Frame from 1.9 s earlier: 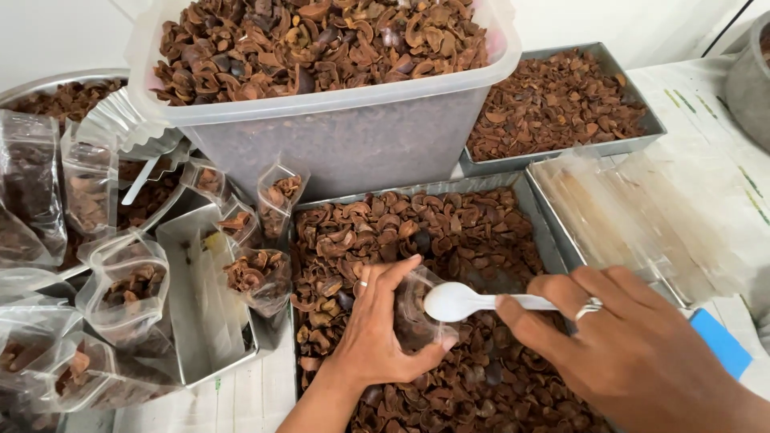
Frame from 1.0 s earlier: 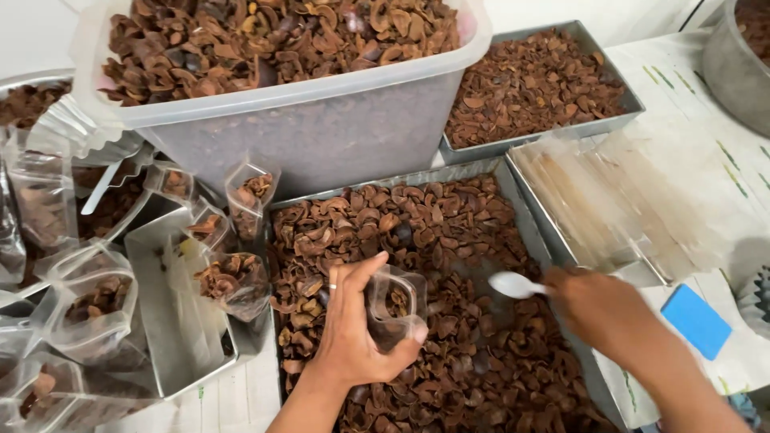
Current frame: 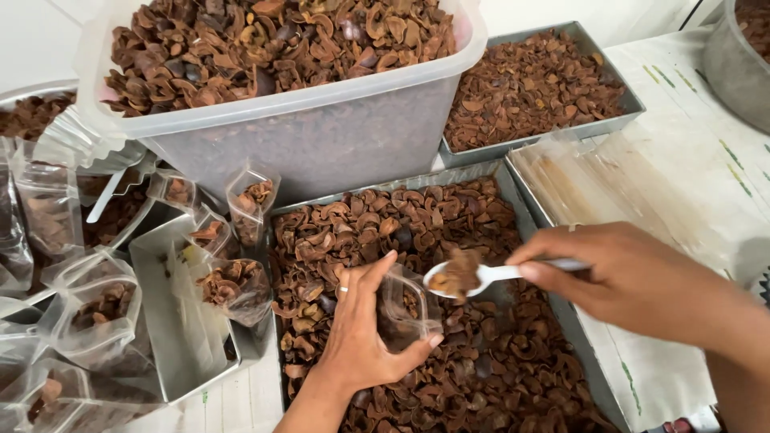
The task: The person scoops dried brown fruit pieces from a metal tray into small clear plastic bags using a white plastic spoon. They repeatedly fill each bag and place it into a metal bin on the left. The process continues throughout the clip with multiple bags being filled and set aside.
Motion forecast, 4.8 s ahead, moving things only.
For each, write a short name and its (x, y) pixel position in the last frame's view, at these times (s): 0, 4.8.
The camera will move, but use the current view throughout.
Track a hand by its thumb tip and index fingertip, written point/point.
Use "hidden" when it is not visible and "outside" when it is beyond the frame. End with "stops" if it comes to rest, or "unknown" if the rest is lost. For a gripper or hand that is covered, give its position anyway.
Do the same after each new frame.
left hand: (437, 342)/(394, 254) (174, 351)/(171, 365)

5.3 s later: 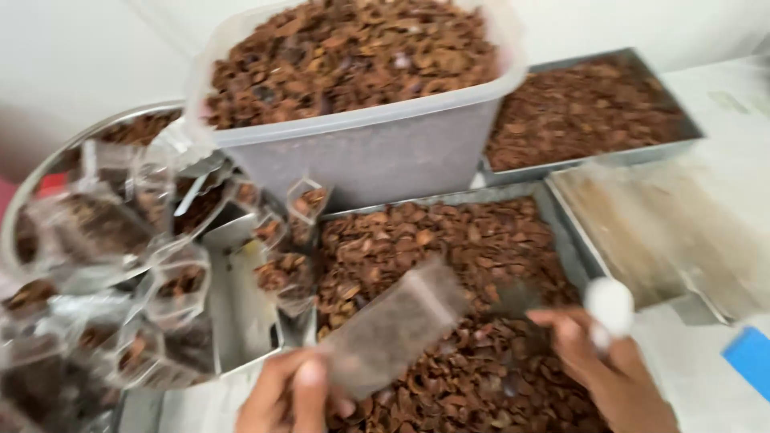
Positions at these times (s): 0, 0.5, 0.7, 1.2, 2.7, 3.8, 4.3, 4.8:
white plastic spoon: (605, 322) (586, 331) (578, 350) (569, 314) (547, 315) (521, 288) (572, 334) (571, 331)
small clear plastic bag: (391, 331) (456, 298) (468, 322) (480, 342) (496, 351) (470, 359) (492, 348) (493, 350)
left hand: (313, 366)/(332, 354) (465, 363)/(408, 281) (500, 360)/(458, 267) (493, 365)/(479, 289) (517, 379)/(500, 312) (503, 391)/(468, 299) (510, 399)/(490, 297) (511, 415)/(491, 291)
right hand: (566, 321)/(531, 318) (509, 326)/(491, 313) (502, 334)/(482, 326) (506, 331)/(491, 318) (495, 339)/(485, 304) (491, 318)/(472, 306) (505, 338)/(521, 350) (506, 341)/(527, 356)

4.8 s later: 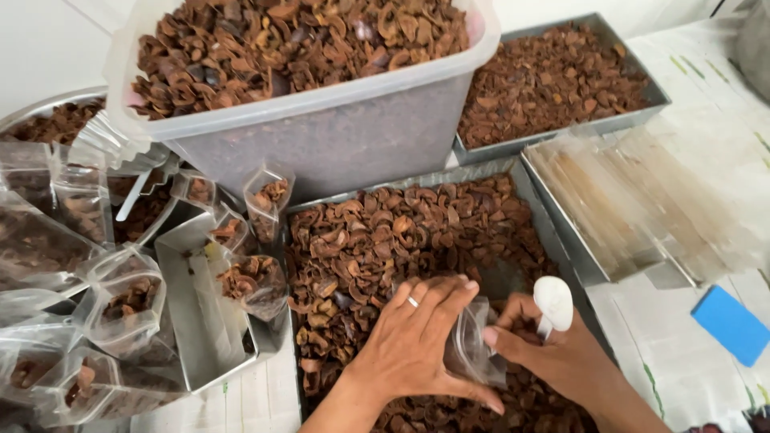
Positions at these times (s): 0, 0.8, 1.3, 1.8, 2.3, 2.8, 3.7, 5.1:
white plastic spoon: (550, 315) (543, 368) (481, 306) (478, 296) (504, 283) (562, 284) (506, 271) (490, 259)
small clear plastic bag: (474, 343) (411, 311) (407, 311) (404, 308) (425, 298) (416, 292) (411, 287) (421, 291)
left hand: (496, 412)/(469, 285) (452, 336)/(395, 258) (445, 335)/(393, 259) (442, 337)/(393, 252) (461, 333)/(412, 248) (451, 319)/(401, 244) (448, 315)/(398, 241) (463, 332)/(407, 239)
right hand: (486, 330)/(508, 343) (557, 371)/(574, 386) (472, 310)/(478, 310) (490, 297)/(487, 304) (532, 294)/(527, 298) (582, 294)/(583, 291) (532, 277)/(517, 276) (531, 281)/(518, 259)

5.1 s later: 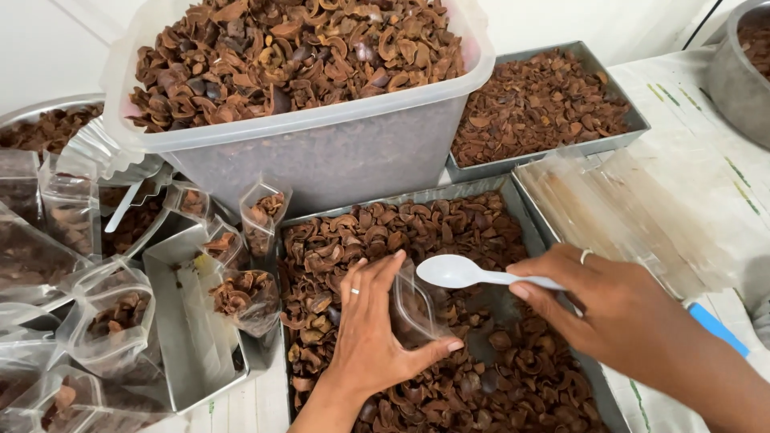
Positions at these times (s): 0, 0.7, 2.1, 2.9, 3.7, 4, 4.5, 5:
white plastic spoon: (484, 275) (479, 290) (443, 321) (538, 282) (475, 295) (502, 287) (476, 313) (455, 328)
small clear plastic bag: (415, 307) (383, 311) (417, 322) (409, 311) (404, 310) (414, 304) (419, 317) (428, 332)
left hand: (457, 348)/(402, 254) (427, 339)/(362, 261) (447, 356)/(403, 265) (441, 342)/(393, 254) (440, 343)/(395, 252) (449, 344)/(399, 248) (451, 358)/(409, 256) (454, 366)/(419, 273)
right hand: (523, 298)/(510, 276) (494, 296)/(494, 296) (504, 331)/(462, 324) (570, 295)/(556, 290) (508, 299)/(492, 297) (544, 294)/(516, 290) (542, 332)/(495, 304) (518, 342)/(474, 320)

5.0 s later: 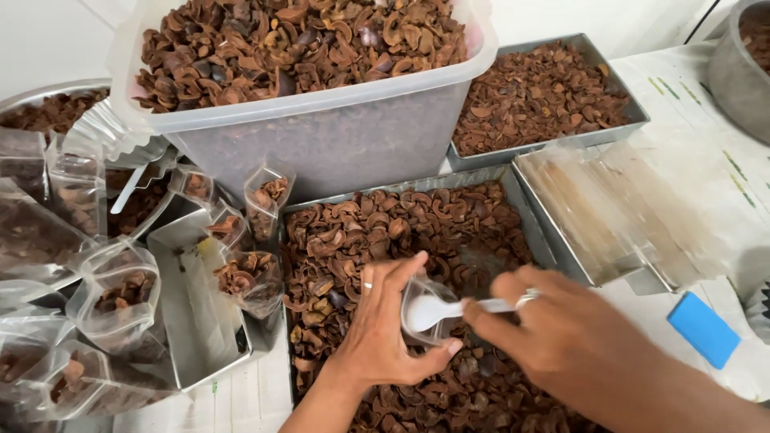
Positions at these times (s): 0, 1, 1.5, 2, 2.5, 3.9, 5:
white plastic spoon: (455, 309) (453, 281) (497, 273) (475, 274) (488, 295) (489, 298) (456, 275)
small clear plastic bag: (428, 313) (401, 292) (411, 294) (409, 296) (410, 294) (400, 295) (409, 300)
left hand: (452, 346)/(419, 256) (433, 318)/(391, 237) (446, 329)/(403, 239) (443, 328)/(402, 236) (443, 328)/(400, 236) (430, 323)/(390, 241) (442, 324)/(401, 235)
right hand: (515, 322)/(474, 301) (470, 287)/(459, 285) (532, 279)/(509, 277) (555, 306)/(509, 271) (552, 324)/(520, 288) (513, 307)/(500, 304) (505, 294)/(488, 272)

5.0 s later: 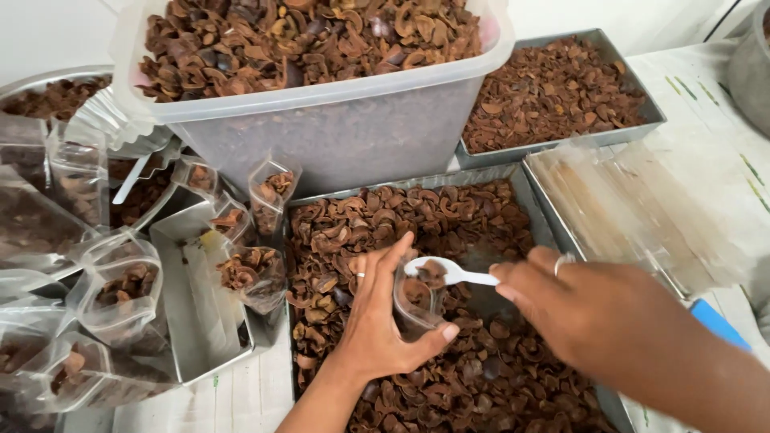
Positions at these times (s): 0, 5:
left hand: (452, 327)/(411, 234) (227, 323)/(220, 325)

